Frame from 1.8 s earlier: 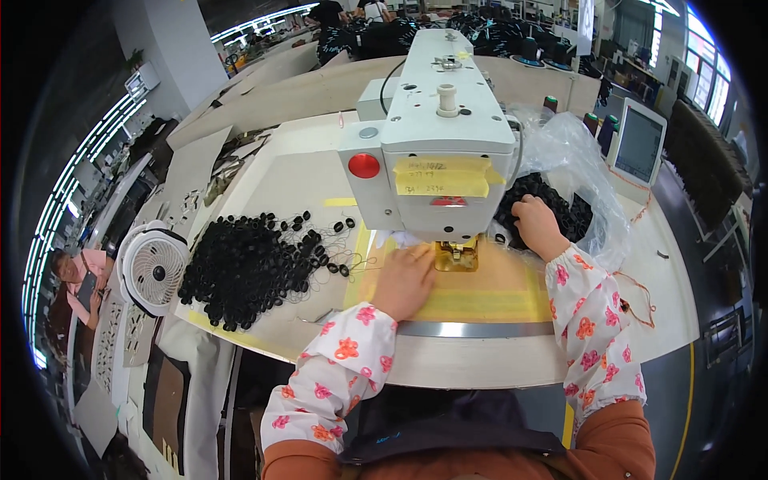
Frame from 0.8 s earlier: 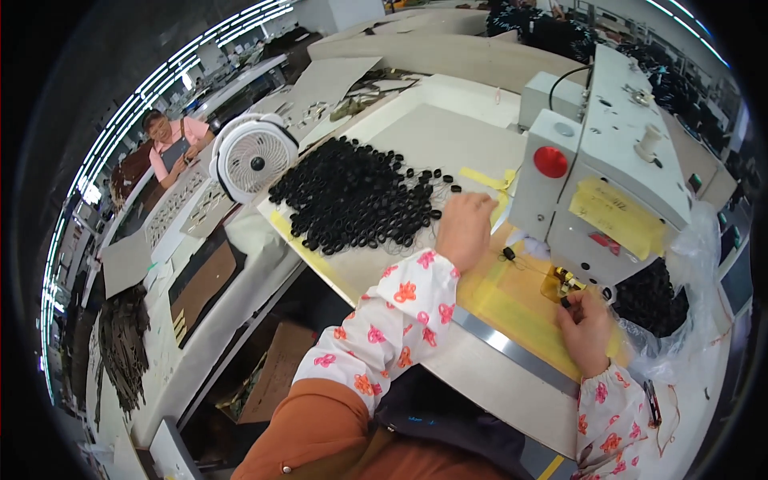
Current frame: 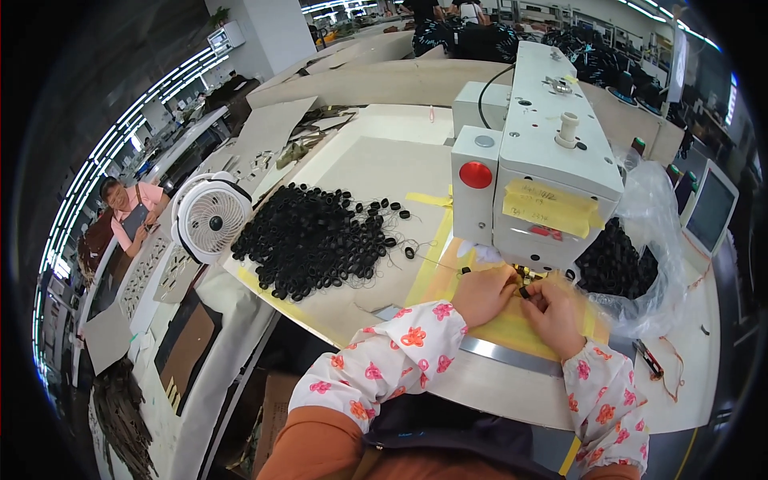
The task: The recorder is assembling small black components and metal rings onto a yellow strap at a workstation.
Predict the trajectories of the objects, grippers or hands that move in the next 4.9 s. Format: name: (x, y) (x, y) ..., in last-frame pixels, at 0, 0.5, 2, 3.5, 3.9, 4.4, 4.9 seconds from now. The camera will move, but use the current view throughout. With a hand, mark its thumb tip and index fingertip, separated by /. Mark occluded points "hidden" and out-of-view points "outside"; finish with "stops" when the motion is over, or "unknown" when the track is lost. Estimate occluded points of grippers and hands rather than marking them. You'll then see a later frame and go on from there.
black fabric loop: (524, 292) (525, 284) hidden (527, 284) (525, 279) stops
left hand: (513, 287)/(511, 272) (518, 293)/(520, 282) (520, 299)/(512, 297) (520, 288)/(516, 279) stops
right hand: (523, 303)/(530, 295) (525, 297)/(527, 292) (524, 303)/(527, 293) (536, 290)/(539, 285) (534, 283)/(538, 279) (538, 279)/(540, 279) (538, 282)/(545, 282)

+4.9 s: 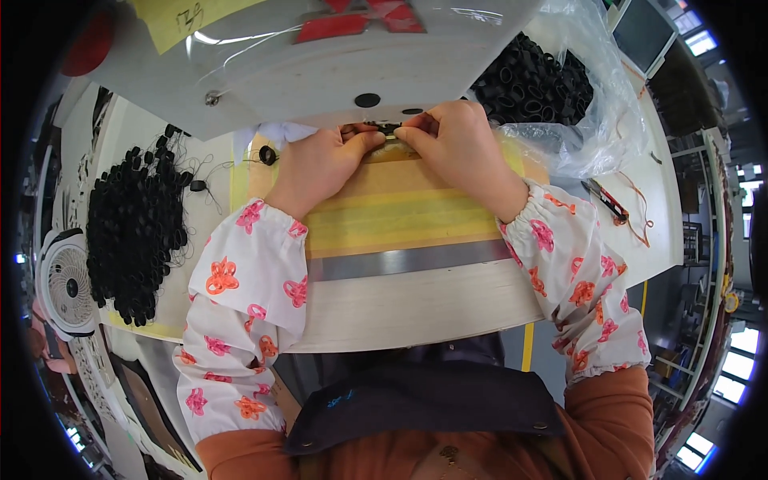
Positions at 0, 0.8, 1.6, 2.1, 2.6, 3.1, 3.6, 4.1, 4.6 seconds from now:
black fabric loop: (388, 128) (379, 120) (395, 231) (390, 178) (385, 131) (388, 130) (386, 134) (380, 132) (380, 127)
left hand: (374, 132)/(370, 134) (376, 130)/(358, 132) (395, 153)/(398, 149) (379, 161)/(374, 145) (377, 143)/(366, 139) (379, 135)/(360, 144) (373, 136)/(362, 138) (367, 134)/(357, 141) (368, 132)/(356, 136)
right hand: (408, 132)/(421, 128) (399, 123)/(410, 119) (405, 239)/(400, 222) (389, 152)/(403, 150) (402, 136)/(408, 130) (408, 130)/(416, 129) (406, 135)/(416, 127) (403, 134)/(413, 134) (400, 132)/(408, 130)

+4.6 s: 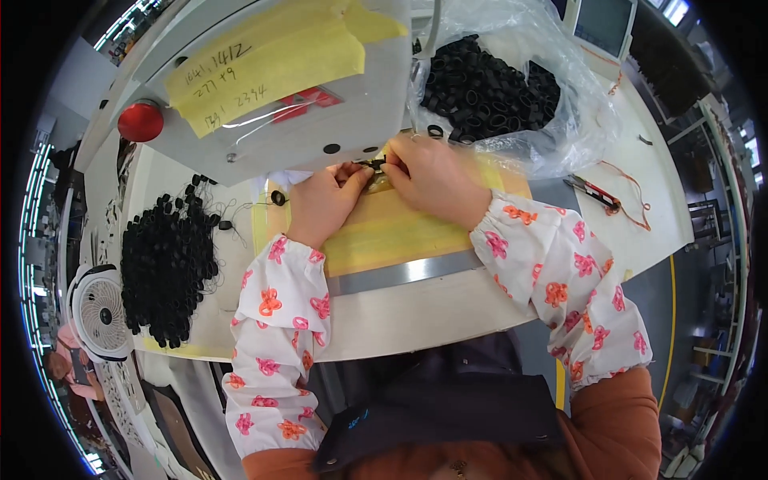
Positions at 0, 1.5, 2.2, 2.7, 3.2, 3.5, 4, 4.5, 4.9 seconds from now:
black fabric loop: (376, 164) hidden (279, 197) stops
black fabric loop: hidden (400, 176) (388, 172) (379, 169) (380, 165) stops
left hand: (367, 169)/(358, 174) (360, 173)/(351, 172) (388, 195)/(379, 192) (377, 178)/(368, 174) (375, 170)/(368, 170) (374, 168)/(367, 169) (375, 166)/(365, 170) (371, 166)/(360, 172) (372, 166)/(357, 168)
right hand: (393, 166)/(400, 164) (405, 185)/(399, 171) (396, 200)/(385, 188) (393, 172)/(394, 164) (396, 163)/(399, 161) (397, 160)/(399, 160) stops

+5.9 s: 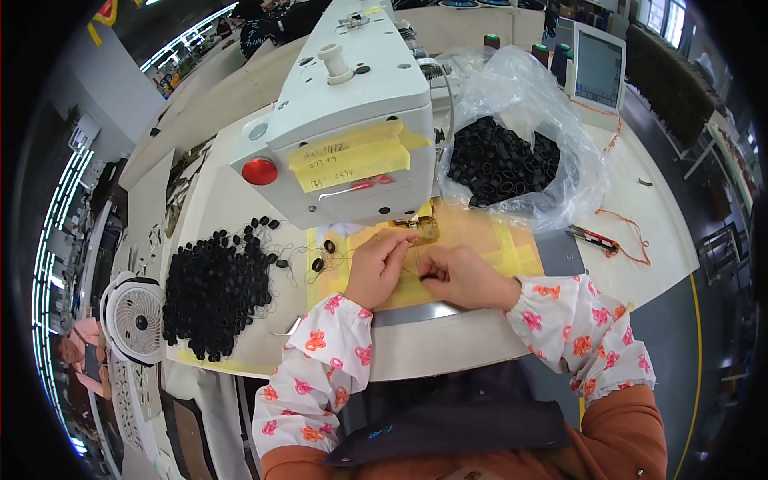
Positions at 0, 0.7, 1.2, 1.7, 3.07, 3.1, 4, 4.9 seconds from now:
black fabric loop: (427, 276) (409, 232) (414, 223) (413, 223) (403, 234) (394, 240) (327, 241) (327, 241)
left hand: (414, 244)/(417, 237) (407, 240)/(404, 227) (405, 226)/(400, 230) (405, 226)/(399, 232) (391, 245)/(380, 250) (387, 251)/(375, 258) (401, 229)/(386, 225) (403, 239)/(406, 241)
right hand: (423, 284)/(425, 274) (419, 233)/(425, 226) (426, 220)/(431, 219) (428, 220)/(433, 218) (424, 222)/(430, 218) (426, 222)/(432, 218) (429, 240)/(432, 232) (414, 242)/(418, 228)

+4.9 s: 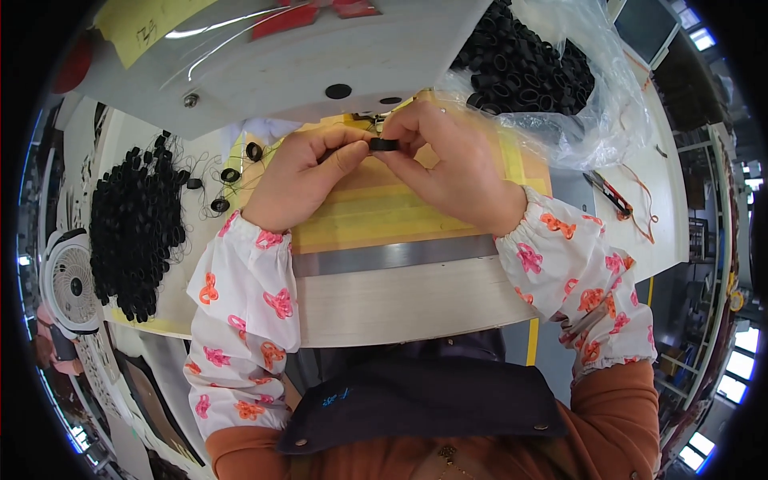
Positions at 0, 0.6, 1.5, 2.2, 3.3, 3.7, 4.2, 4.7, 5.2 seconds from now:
black fabric loop: (384, 144) (383, 135) (381, 123) (383, 120) (380, 118) (388, 134) (398, 157) (383, 133) (385, 123)
left hand: (369, 148)/(371, 150) (379, 160)/(370, 157) (374, 129)/(361, 128) (373, 125)/(357, 129) (358, 125)/(346, 123) (383, 185)/(393, 172) (368, 148)/(365, 142) (376, 141)/(367, 128) (372, 129)/(362, 129)
right hand: (386, 155)/(395, 134) (386, 173)/(381, 150) (400, 124)/(401, 116) (403, 121)/(412, 115) (394, 121)/(404, 115) (389, 155)/(394, 153) (399, 174)/(400, 161) (395, 136)/(403, 125) (404, 123)/(411, 122)

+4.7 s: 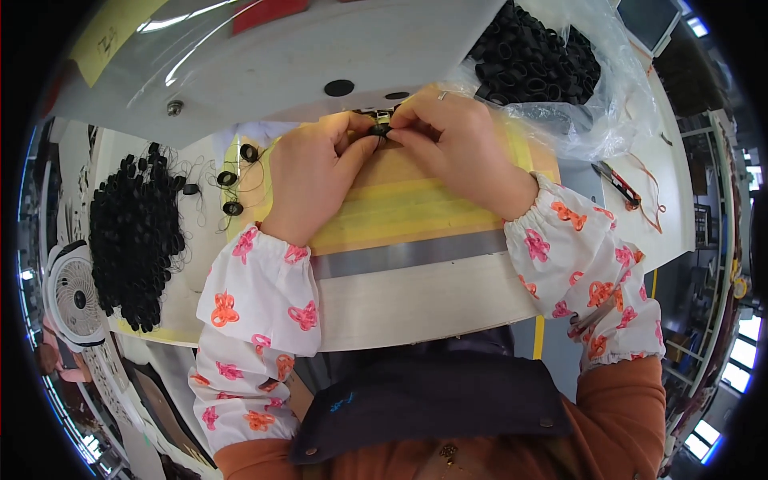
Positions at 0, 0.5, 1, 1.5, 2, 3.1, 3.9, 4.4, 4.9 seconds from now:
black fabric loop: (380, 130) (382, 118) (383, 117) (381, 119) (376, 116) (272, 156) (291, 158) stops
pile of threaded black loops: (134, 238) (134, 238) (134, 238) (134, 238) (134, 238) (134, 238) (134, 238) (134, 238) (130, 205)
left hand: (374, 138)/(364, 124) (369, 125)/(359, 125) (370, 122)/(359, 126) (366, 126)/(351, 137) (364, 122)/(344, 130) (372, 127)/(352, 116) (370, 136)/(375, 138) (189, 272)/(130, 265) (159, 206)/(121, 215)
right hand: (394, 132)/(401, 120) (402, 118)/(410, 116) (408, 117)/(416, 113) (400, 117)/(407, 115) (396, 114)/(404, 109) (480, 50)/(477, 43) (399, 141)/(399, 117) (411, 129)/(409, 116) (413, 128)/(414, 118)

